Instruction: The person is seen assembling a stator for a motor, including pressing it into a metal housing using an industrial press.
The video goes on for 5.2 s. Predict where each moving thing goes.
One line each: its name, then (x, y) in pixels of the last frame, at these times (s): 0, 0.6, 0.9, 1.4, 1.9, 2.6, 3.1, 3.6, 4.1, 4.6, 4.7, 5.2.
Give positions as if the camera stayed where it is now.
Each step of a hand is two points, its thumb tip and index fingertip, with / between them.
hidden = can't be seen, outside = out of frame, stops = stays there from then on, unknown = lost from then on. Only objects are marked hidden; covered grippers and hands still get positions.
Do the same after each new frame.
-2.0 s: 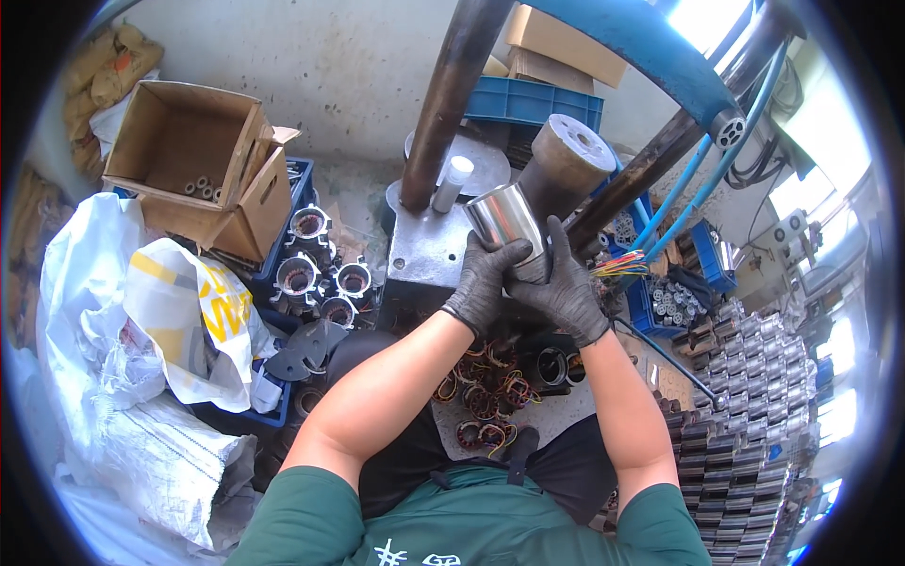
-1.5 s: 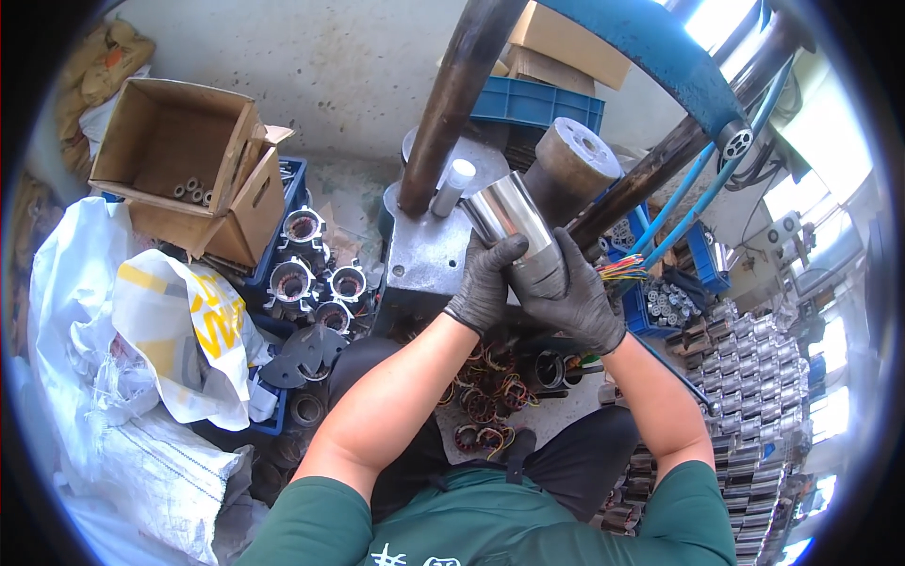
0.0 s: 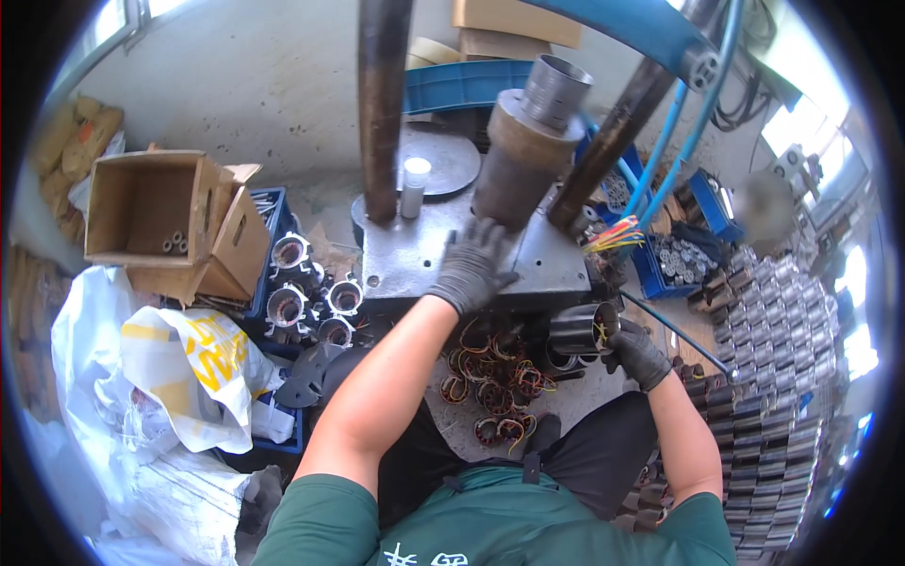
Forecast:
shiny cylindrical steel motor housing: (583, 330) (632, 388) (626, 454) (624, 459) hidden hidden hidden hidden hidden hidden hidden hidden
copper-wound stator with colored leads: hidden hidden hidden hidden hidden hidden (468, 349) (523, 366) (573, 302) (524, 288) stops
left hand: (517, 281)/(500, 226) (454, 277)/(449, 246) (454, 315)/(461, 302) (459, 357)/(469, 347) (449, 390)/(453, 372) (491, 358)/(486, 332) (474, 363)/(469, 339) (521, 359)/(521, 344) (557, 318)/(546, 268) (550, 329)/(499, 254) (545, 327)/(498, 250) (539, 318)/(500, 242)
right hand: (610, 339)/(598, 330) (633, 407)/(631, 405) (621, 459)/(619, 456) (647, 468)/(640, 466) (653, 390)/(659, 373) (563, 327)/(555, 317) (554, 328)/(547, 320) (545, 325)/(543, 319) (595, 294)/(567, 284) (570, 287)/(538, 276) (565, 286)/(535, 274) (565, 280)/(536, 271)

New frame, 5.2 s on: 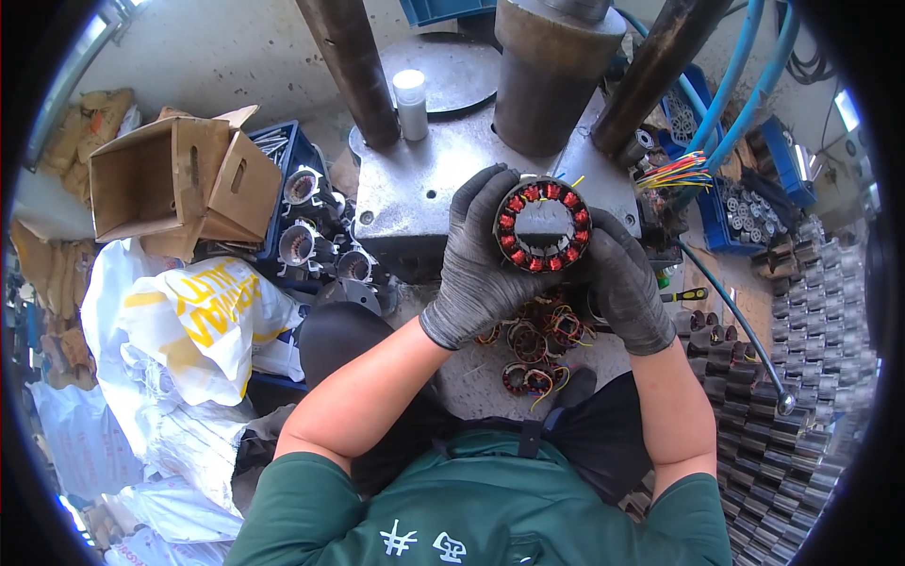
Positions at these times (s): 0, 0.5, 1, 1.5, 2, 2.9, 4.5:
copper-wound stator with colored leads: (543, 225) (544, 226) (563, 229) (545, 228) (562, 242) (535, 216) (534, 217)
left hand: (564, 273)/(509, 170) (550, 258)/(516, 175) (536, 258)/(563, 225) (552, 266)/(516, 179) (535, 262)/(560, 217) (553, 271)/(497, 169) (535, 246)/(508, 169)
right hand: (598, 229)/(565, 210) (589, 234)/(564, 206) (552, 243)/(552, 214) (568, 280)/(561, 207) (565, 258)/(562, 218) (559, 242)/(558, 191) (625, 189)/(623, 189)

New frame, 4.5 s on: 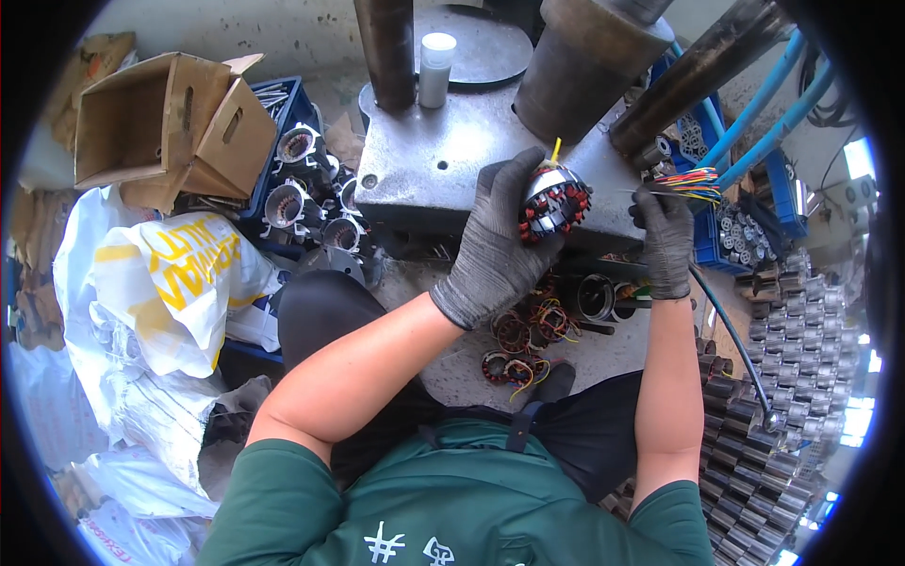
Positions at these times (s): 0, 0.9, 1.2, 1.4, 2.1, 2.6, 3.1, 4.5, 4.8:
copper-wound stator with colored leads: (553, 204) (545, 189) stops
thin metal rod tool: hidden (626, 211) (638, 237) (601, 253) (573, 247) (570, 263) (578, 250) (581, 244) (578, 254)
left hand: (547, 234)/(535, 149) (527, 207)/(553, 153) (530, 210)/(551, 153) (537, 218)/(551, 155) (535, 211)/(550, 156) stops
right hand: (639, 191)/(636, 191) (644, 181)/(642, 182) (607, 222)/(599, 219) (570, 232)/(561, 226) (559, 241)/(552, 228) (549, 247)/(546, 228) (558, 237)/(549, 227) (557, 239)/(550, 230) (552, 241)/(548, 230)

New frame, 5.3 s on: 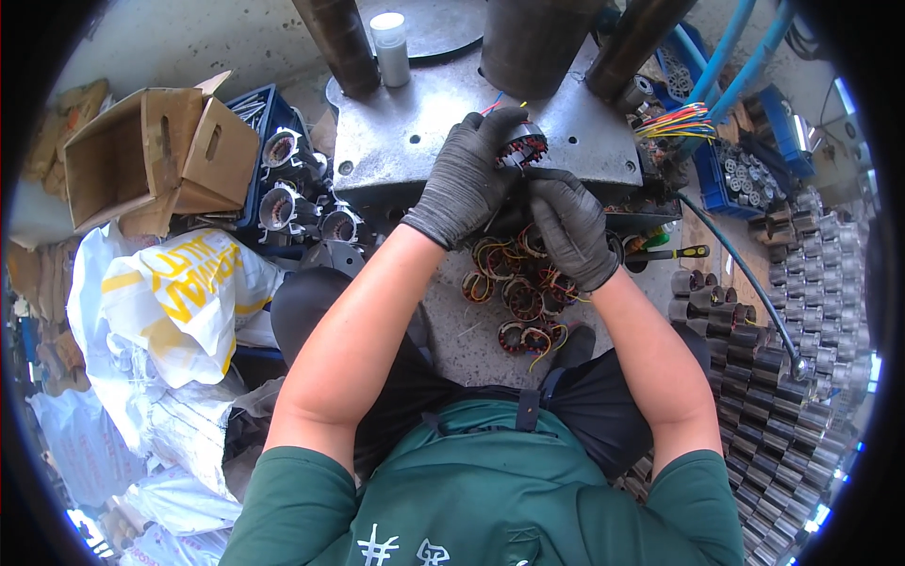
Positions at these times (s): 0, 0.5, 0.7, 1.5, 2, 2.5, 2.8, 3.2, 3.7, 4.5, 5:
copper-wound stator with colored leads: (519, 146) (520, 144) (520, 143) (521, 143) (520, 145) (521, 145) (522, 144) (521, 147) (540, 163) (572, 177) (575, 206)
thin metal rod tool: (557, 209) (557, 205) (559, 209) (561, 210) (565, 208) (562, 209) (561, 213) (564, 222) (617, 204) (641, 203) (646, 199)
left hand: (519, 170)/(518, 112) (520, 166)/(518, 109) (519, 165)/(516, 109) (520, 166)/(518, 107) (520, 173)/(518, 109) (521, 169)/(520, 110) (519, 167)/(519, 111) (521, 180)/(512, 106) (562, 197)/(516, 121) (555, 225)/(534, 129) (531, 241)/(538, 157)
right hand: (535, 201)/(530, 187) (541, 194)/(535, 184) (541, 192)/(535, 182) (542, 194)/(536, 183) (543, 196)/(536, 186) (543, 196)/(537, 186) (541, 197)/(535, 183) (547, 199)/(544, 181) (597, 173)/(578, 152) (599, 173)/(589, 137) (592, 197)/(586, 135)

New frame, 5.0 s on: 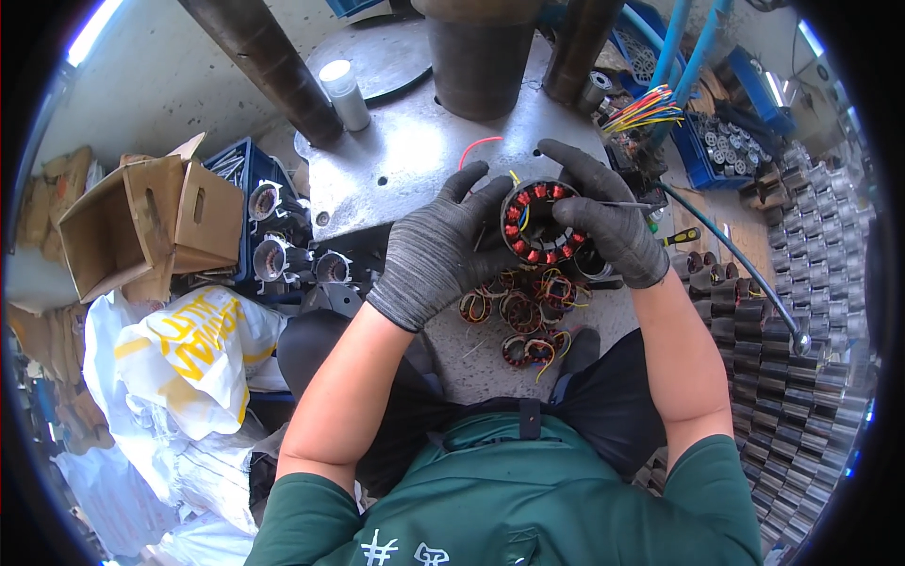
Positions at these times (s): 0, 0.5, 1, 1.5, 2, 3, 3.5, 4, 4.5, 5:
copper-wound stator with colored leads: (544, 222) (540, 246) (482, 190) (484, 192) (468, 183) (472, 185) (532, 235) (537, 234) (537, 227) (536, 240)
thin metal rod tool: (611, 204) (588, 198) (585, 261) (565, 288) (607, 279) (526, 140) stops
left hand: (508, 263)/(501, 178) (531, 284)/(528, 187) (518, 224)/(448, 141) (514, 223)/(449, 146) (507, 222)/(434, 150) (523, 240)/(414, 139) (492, 200)/(514, 196) (502, 211)/(506, 192) (510, 235)/(521, 210) (529, 238)/(515, 208)
right hand: (557, 211)/(544, 147) (551, 212)/(523, 155) (586, 260)/(571, 236) (545, 273)/(527, 258) (571, 241)/(572, 227) (536, 208)/(536, 166) (540, 254)/(509, 191) (570, 198)/(526, 198) (540, 243)/(517, 202) (536, 268)/(533, 190)

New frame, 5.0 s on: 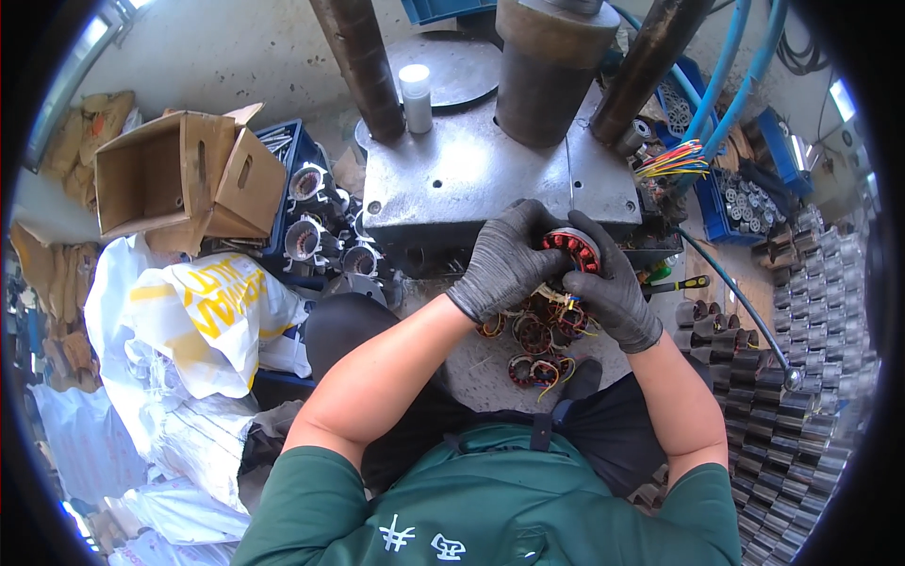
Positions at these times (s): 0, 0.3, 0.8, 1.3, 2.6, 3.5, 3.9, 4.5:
copper-wound stator with colored leads: (570, 259) (570, 262) (573, 258) (587, 272) outside outside stops
left hand: (562, 258)/(553, 230) (562, 259)/(544, 230) (578, 257)/(557, 208) (563, 309)/(592, 266) outside (332, 253)/(344, 247) (369, 406)/(355, 397) (377, 413)/(355, 419)
right hand: (567, 283)/(571, 216) (557, 298)/(568, 216) (574, 278)/(569, 217) (611, 246)/(559, 210) (552, 253)/(535, 237) (629, 280)/(621, 254) (775, 304)/(779, 272) (790, 324)/(801, 310)

